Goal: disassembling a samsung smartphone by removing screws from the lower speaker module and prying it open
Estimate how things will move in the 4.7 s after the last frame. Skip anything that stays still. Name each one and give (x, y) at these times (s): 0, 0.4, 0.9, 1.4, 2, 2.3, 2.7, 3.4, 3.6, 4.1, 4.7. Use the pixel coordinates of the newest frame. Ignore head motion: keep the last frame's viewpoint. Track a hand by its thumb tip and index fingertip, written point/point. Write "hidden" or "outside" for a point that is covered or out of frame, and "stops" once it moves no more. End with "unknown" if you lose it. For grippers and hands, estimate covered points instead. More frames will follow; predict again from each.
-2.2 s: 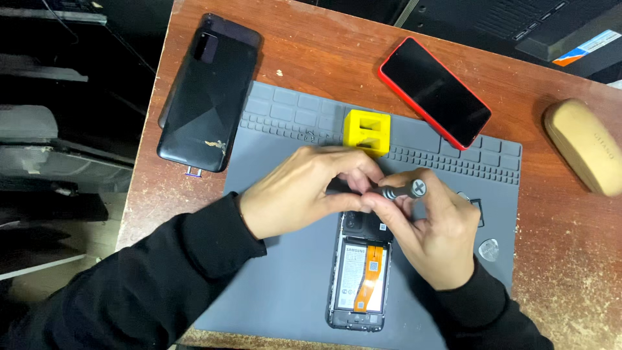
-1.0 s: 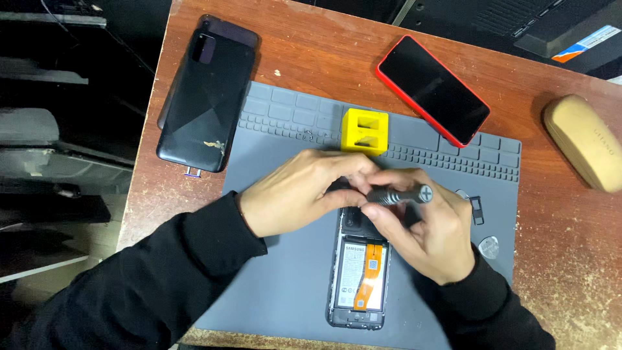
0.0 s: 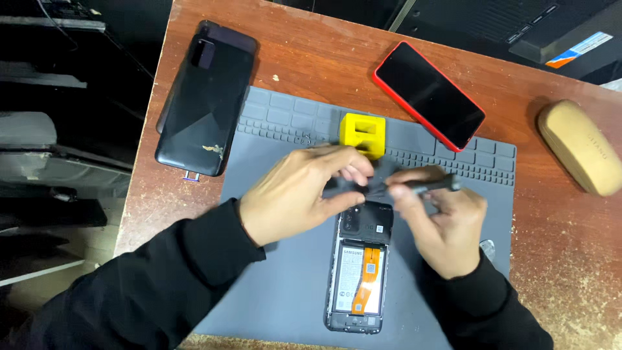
left hand: (359, 205)/(369, 179) (341, 182)/(346, 173) (340, 184)/(346, 172) (341, 186)/(348, 176) (352, 207)/(356, 192) (352, 206)/(356, 193) (352, 206)/(356, 195) (353, 206)/(357, 195) (352, 206)/(357, 195) (363, 213)/(370, 190) (386, 217)/(386, 188)
right hand: (384, 193)/(387, 185) (400, 182)/(393, 185) (387, 186)/(379, 186) (397, 182)/(389, 183) (407, 169)/(406, 206) (406, 167)/(401, 187) (406, 167)/(401, 185) (402, 176)/(405, 199) (401, 176)/(406, 203) (383, 193)/(406, 204) (393, 197)/(416, 202)

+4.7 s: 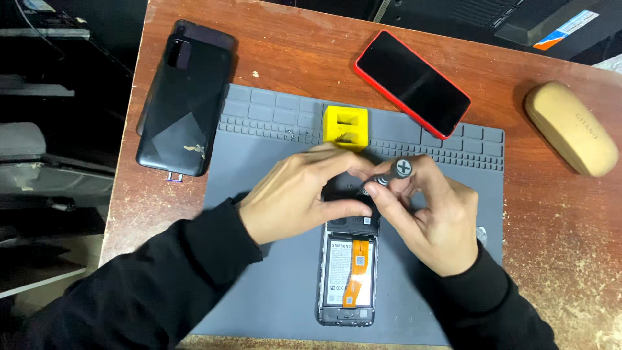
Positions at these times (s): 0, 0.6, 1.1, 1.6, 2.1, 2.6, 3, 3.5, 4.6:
gray precision screwdriver: (385, 179) (389, 194) (392, 194) (384, 195) (390, 196) (389, 193) (390, 198) (407, 171) (409, 166)
left hand: (368, 207)/(367, 178) (376, 207)/(373, 185) (374, 206)/(378, 182) (374, 208)/(371, 180) (363, 197)/(373, 177) (376, 225)/(379, 181) (372, 206)/(376, 180) (351, 180)/(357, 163) (349, 193)/(352, 169)
right hand: (375, 187)/(398, 190) (360, 205)/(381, 184) (372, 199)/(372, 184) (362, 200)/(376, 185) (360, 206)/(375, 185) (366, 196)/(374, 190) (361, 205)/(375, 190) (393, 168)/(399, 199) (401, 159)/(401, 198)

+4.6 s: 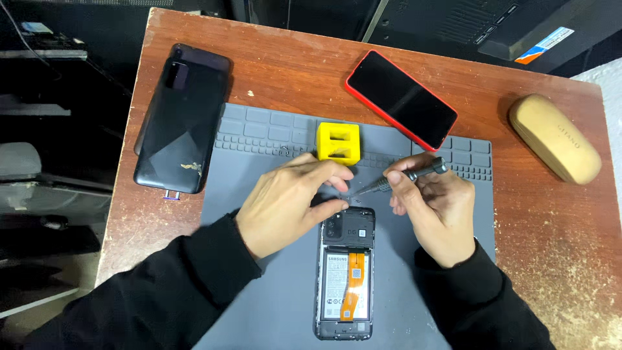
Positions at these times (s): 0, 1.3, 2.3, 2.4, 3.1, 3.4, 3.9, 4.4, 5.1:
left hand: (344, 206)/(346, 183) (342, 201)/(345, 186) (350, 208)/(355, 202) (351, 208)/(355, 203) (354, 215)/(357, 208) (356, 216)/(357, 214) (355, 215)/(356, 213) (355, 215)/(357, 215) (360, 215)/(350, 218)
right hand: (392, 173)/(394, 210) (396, 171)/(392, 190) (393, 166)/(395, 178) (393, 166)/(395, 176) (393, 163)/(396, 176) (394, 164)/(395, 177) (397, 167)/(396, 178) (395, 169)/(395, 185) (393, 175)/(406, 210)

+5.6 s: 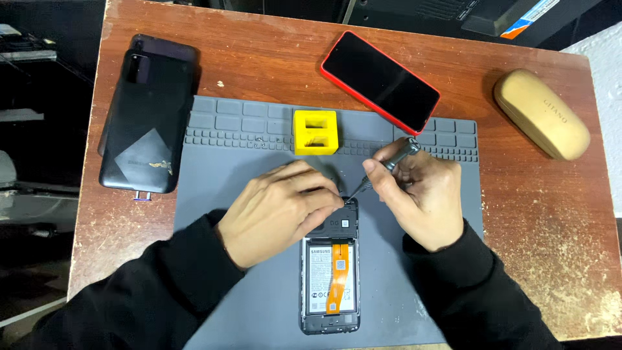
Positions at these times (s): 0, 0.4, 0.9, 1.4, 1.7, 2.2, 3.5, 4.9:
gray precision screwdriver: (384, 168) (383, 169) (384, 168) (383, 166) (383, 166) (381, 170) (375, 190) (377, 195)
left hand: (336, 208)/(338, 206) (336, 207)/(338, 205) (335, 206)/(338, 204) (334, 205)/(335, 205) (334, 205)/(334, 205) (334, 203)/(339, 200) (357, 207)/(355, 188) (353, 206)/(358, 186)
right hand: (370, 162)/(393, 197) (369, 163)/(396, 198) (369, 163)/(389, 193) (370, 157)/(374, 164) (371, 153)/(373, 164) (364, 167)/(396, 194) (350, 202)/(360, 180) (346, 210)/(358, 183)

